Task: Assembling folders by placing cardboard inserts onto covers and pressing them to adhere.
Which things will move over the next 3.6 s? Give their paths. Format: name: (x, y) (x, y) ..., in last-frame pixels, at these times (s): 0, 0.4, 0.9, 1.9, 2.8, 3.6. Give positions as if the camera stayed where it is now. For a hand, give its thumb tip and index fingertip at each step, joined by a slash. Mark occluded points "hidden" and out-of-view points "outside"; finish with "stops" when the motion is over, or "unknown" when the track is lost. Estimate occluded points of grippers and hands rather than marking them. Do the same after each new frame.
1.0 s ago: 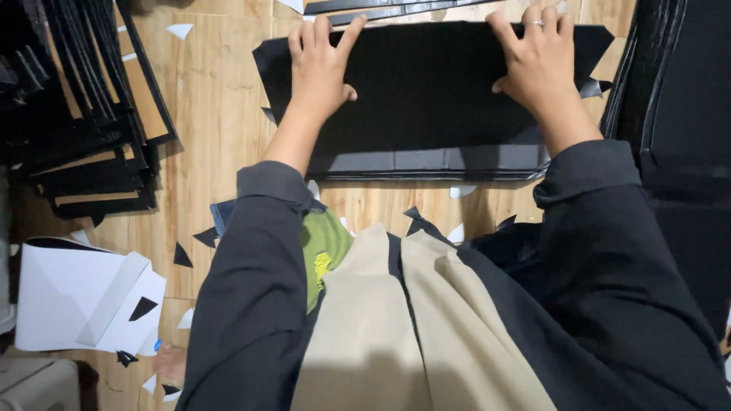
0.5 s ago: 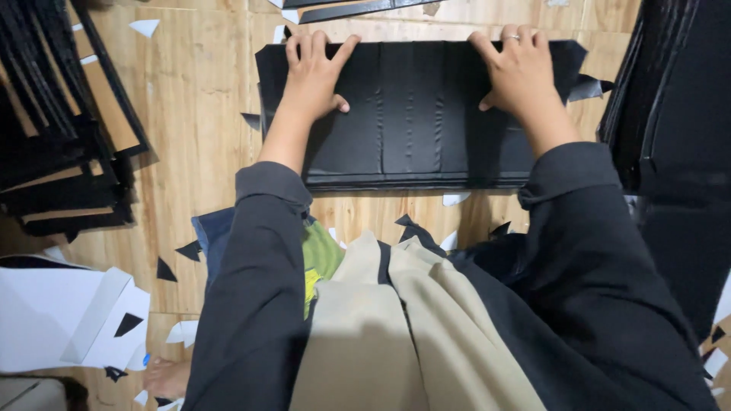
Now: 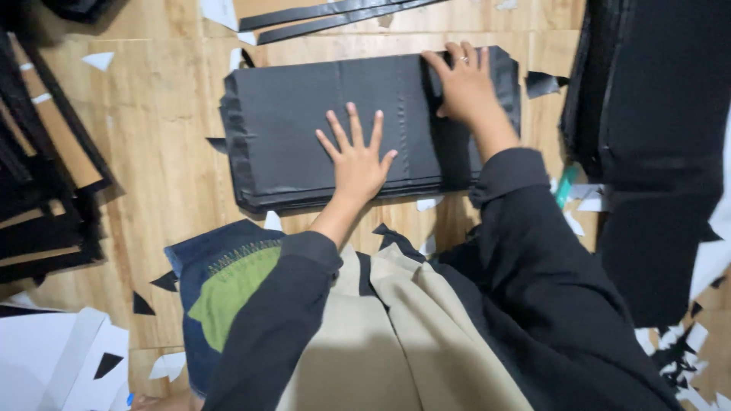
bunch of covers with brown cardboard inserts: (320, 8) (320, 8) (320, 8) outside outside (483, 84)
left hand: (396, 151)/(382, 112) (389, 151)/(385, 115) (363, 159)/(346, 117) (365, 162)/(342, 118) (366, 162)/(344, 120) (349, 145)/(318, 107)
right hand: (445, 114)/(428, 52) (395, 141)/(403, 114) (465, 110)/(484, 98) outside outside (640, 174)/(702, 132)

